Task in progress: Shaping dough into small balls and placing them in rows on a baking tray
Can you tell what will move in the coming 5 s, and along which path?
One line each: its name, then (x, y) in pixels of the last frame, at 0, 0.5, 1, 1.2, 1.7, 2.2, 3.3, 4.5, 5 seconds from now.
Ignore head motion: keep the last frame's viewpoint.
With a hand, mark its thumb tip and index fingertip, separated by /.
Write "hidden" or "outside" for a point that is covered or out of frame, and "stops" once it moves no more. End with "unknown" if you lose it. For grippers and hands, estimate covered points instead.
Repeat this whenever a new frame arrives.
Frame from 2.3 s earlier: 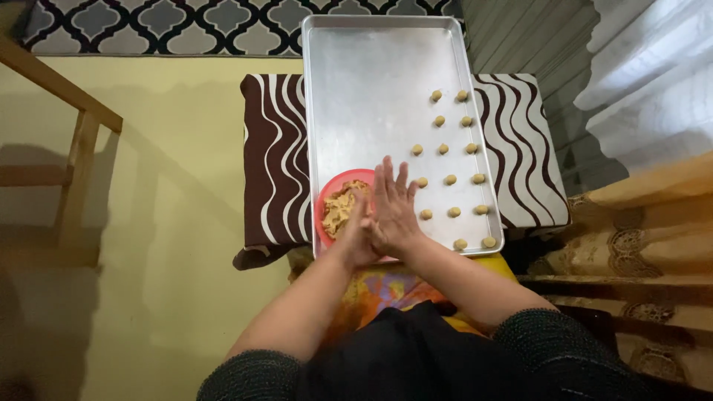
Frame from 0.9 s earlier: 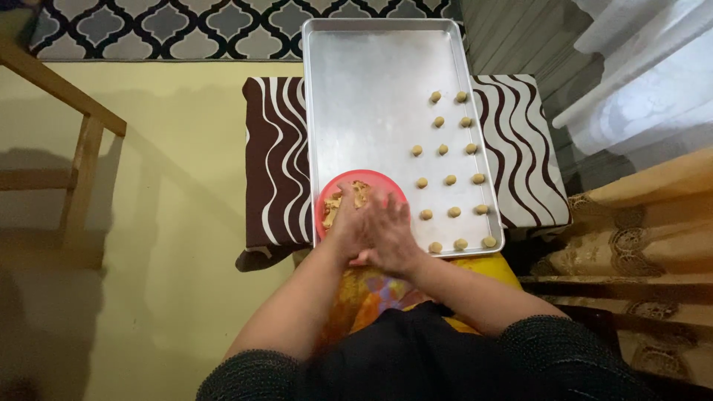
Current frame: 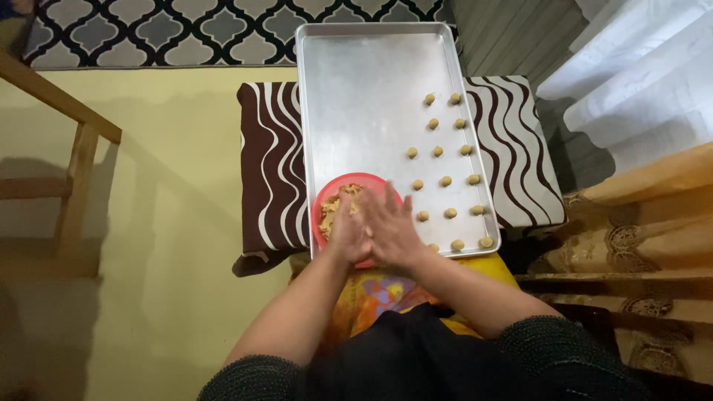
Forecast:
left hand: (337, 187)/(383, 192) (325, 188)/(374, 190) (331, 185)/(383, 193) (342, 191)/(395, 195) (328, 180)/(387, 189) (327, 186)/(388, 196) (335, 188)/(385, 196) (329, 197)/(370, 189) (375, 216)/(391, 199)
right hand: (356, 247)/(360, 192) (349, 266)/(349, 208) (349, 262)/(354, 205) (358, 236)/(376, 178) (360, 234)/(371, 179) (361, 235)/(367, 187) (356, 237)/(368, 182) (339, 273)/(336, 208) (343, 271)/(343, 211)

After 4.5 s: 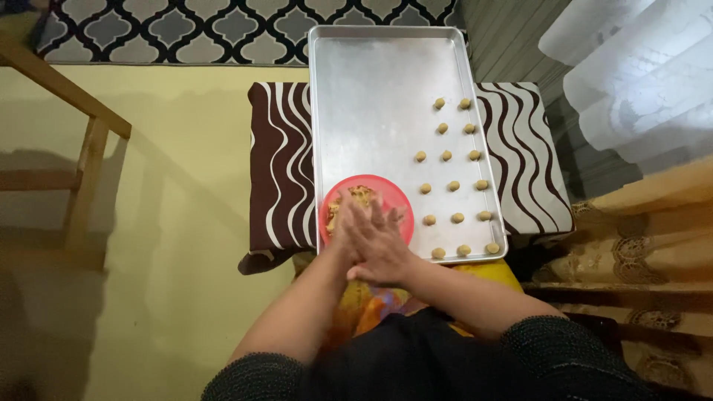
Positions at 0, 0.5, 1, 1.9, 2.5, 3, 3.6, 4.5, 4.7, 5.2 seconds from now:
small dough ball: hidden hidden hidden hidden hidden (416, 159) (413, 126) stops
left hand: (336, 197)/(377, 192) (381, 218)/(397, 202) (351, 231)/(370, 206) (353, 216)/(368, 195) (317, 189)/(367, 196) (347, 187)/(360, 189) stops
right hand: (343, 274)/(343, 209) (347, 273)/(350, 212) (351, 260)/(360, 200) (344, 248)/(354, 195) (370, 243)/(354, 227) (410, 168)/(414, 154) (409, 135)/(413, 122) (422, 140)/(411, 127) (414, 132)/(415, 122) (410, 133)/(417, 122)

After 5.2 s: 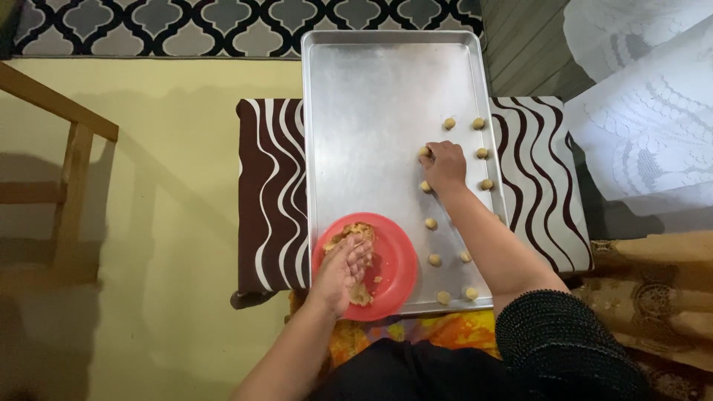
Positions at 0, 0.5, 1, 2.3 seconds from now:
left hand: (348, 240)/(358, 238) (349, 240)/(358, 239) (348, 241)/(356, 237) (325, 242)/(325, 234)
right hand: (420, 159)/(427, 147) (434, 170)/(424, 148) (452, 168)/(446, 152) (419, 205)/(441, 177)

